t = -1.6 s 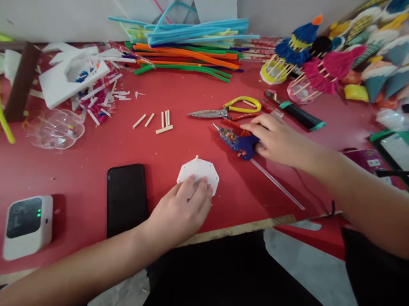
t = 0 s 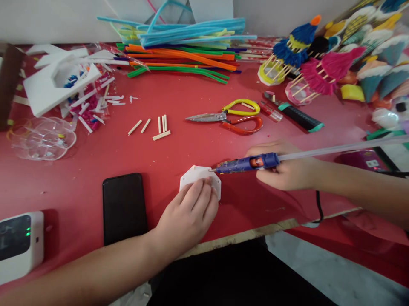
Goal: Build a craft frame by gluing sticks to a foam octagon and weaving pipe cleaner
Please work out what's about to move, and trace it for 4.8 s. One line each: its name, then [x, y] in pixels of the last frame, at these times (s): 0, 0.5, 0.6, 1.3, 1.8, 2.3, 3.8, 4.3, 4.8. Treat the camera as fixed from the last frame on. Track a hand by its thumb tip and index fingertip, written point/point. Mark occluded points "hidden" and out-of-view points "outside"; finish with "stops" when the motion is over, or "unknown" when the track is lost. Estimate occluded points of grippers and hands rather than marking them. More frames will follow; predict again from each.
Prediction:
blue hot glue gun: [249, 163] [248, 163] [248, 162] [249, 167] [262, 167] [260, 174] [248, 163] [240, 173] [240, 173]
right hand: [257, 170]/[263, 170] [256, 170]/[266, 168] [256, 170]/[266, 167] [257, 171]/[260, 172] [270, 173]/[276, 178] [269, 178]/[278, 180] [262, 169]/[249, 156] [196, 125]/[186, 126] [141, 128]/[141, 134]

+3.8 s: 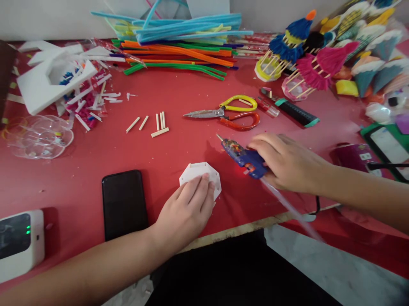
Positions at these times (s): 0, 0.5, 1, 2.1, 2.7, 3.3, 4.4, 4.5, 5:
blue hot glue gun: [246, 158] [238, 178] stops
short wooden stick: [133, 124] [133, 124] hidden [207, 158] stops
right hand: [260, 164]/[246, 152] [194, 121]/[184, 123] [139, 126]/[139, 132] [213, 153]/[208, 159] [209, 155]/[209, 162] [210, 156]/[208, 165] [207, 160]/[208, 169] [207, 160]/[206, 170] [211, 157]/[207, 162]

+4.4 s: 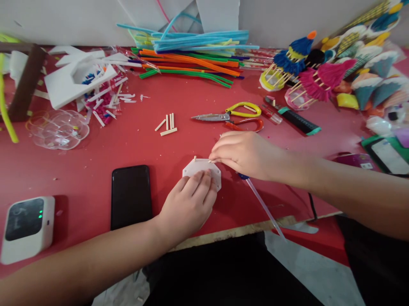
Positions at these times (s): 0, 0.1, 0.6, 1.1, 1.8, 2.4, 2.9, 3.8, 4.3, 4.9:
short wooden stick: [195, 158] [195, 158] [195, 158] [195, 158] [187, 164] stops
short wooden stick: [211, 161] [211, 161] [212, 159] [212, 159] [205, 159] stops
short wooden stick: [160, 125] [160, 125] [160, 125] [160, 125] [160, 125] [188, 126] [216, 127] [228, 134] [221, 157] [217, 163]
right hand: [213, 158]/[212, 168] [212, 158]/[211, 168] [217, 155]/[212, 161] [218, 154]/[210, 158] [197, 120]/[192, 126] [157, 130]/[156, 130] [209, 120]/[211, 114] [225, 141]/[219, 130] [231, 154]/[212, 158] [226, 162]/[203, 157]

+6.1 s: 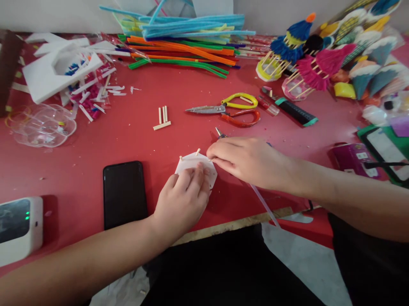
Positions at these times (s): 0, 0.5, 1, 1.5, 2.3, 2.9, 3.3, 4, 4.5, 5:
blue hot glue gun: [221, 135] [221, 135] [221, 135] [221, 135] [235, 155] [235, 155] [237, 156] [273, 152] [262, 165] [265, 166]
left hand: [205, 188]/[208, 171] [204, 188]/[207, 172] [205, 189]/[207, 172] [205, 189]/[208, 172] [138, 173]/[126, 155] [138, 174]/[121, 157] [141, 178]/[125, 163] [188, 194]/[202, 187] [203, 196]/[208, 183] [144, 184]/[125, 165]
right hand: [215, 158]/[210, 165] [214, 157]/[206, 161] [218, 156]/[215, 165] [224, 157]/[213, 153] [253, 161]/[241, 143] [250, 160]/[237, 143] [249, 161]/[238, 145] [263, 158]/[264, 154] [258, 173]/[252, 164] [255, 168]/[253, 162]

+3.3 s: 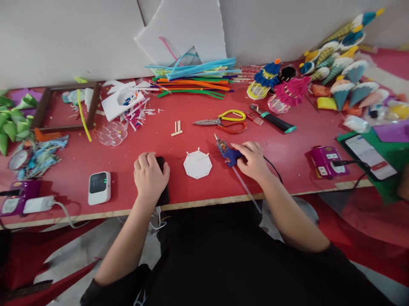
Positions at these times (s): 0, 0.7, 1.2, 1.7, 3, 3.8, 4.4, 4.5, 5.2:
blue hot glue gun: [229, 154] [252, 150] [242, 158] [246, 159] [232, 157] [232, 156] [231, 155] [231, 155] [232, 158]
left hand: [164, 164]/[155, 155] [192, 176]/[202, 173] [202, 177]/[205, 169] [165, 168]/[155, 156] [211, 181]/[211, 168] [206, 175]/[209, 169] stops
right hand: [239, 158]/[230, 146] [246, 155]/[247, 152] [241, 165]/[237, 158] [240, 162]/[239, 158] [237, 163]/[233, 161] [237, 162]/[238, 162] [236, 161]/[242, 160] [236, 161]/[242, 161] [236, 163]/[232, 158]

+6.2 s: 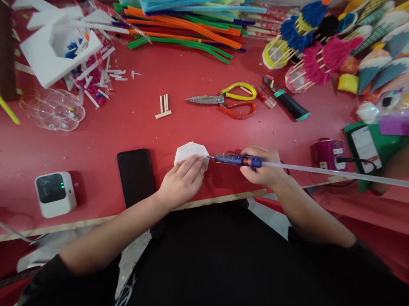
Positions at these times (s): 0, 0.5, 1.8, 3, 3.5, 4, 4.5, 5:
blue hot glue gun: [239, 160] [239, 159] [239, 157] [244, 156] [229, 149] stops
short wooden stick: [178, 149] [178, 149] [178, 149] [174, 163] stops
short wooden stick: [191, 143] [191, 143] [191, 143] [175, 148] [172, 148] stops
short wooden stick: [204, 146] [204, 146] [204, 146] [186, 139] [180, 137] stops
short wooden stick: [163, 114] [163, 114] [163, 114] [163, 114] [163, 114] [160, 116] [159, 104] [198, 120]
left hand: [200, 174]/[206, 165] [199, 175]/[208, 166] [200, 175]/[205, 168] [176, 169]/[174, 156] [186, 174]/[175, 157] [171, 183]/[160, 157] [169, 178]/[160, 155] [175, 176]/[165, 156]
right hand: [245, 166]/[244, 164] [244, 165]/[250, 164] [242, 162]/[240, 156] [245, 163]/[240, 156] [233, 127]/[223, 123] [159, 117]/[157, 114] [160, 109]/[158, 107] [197, 117]/[194, 117]

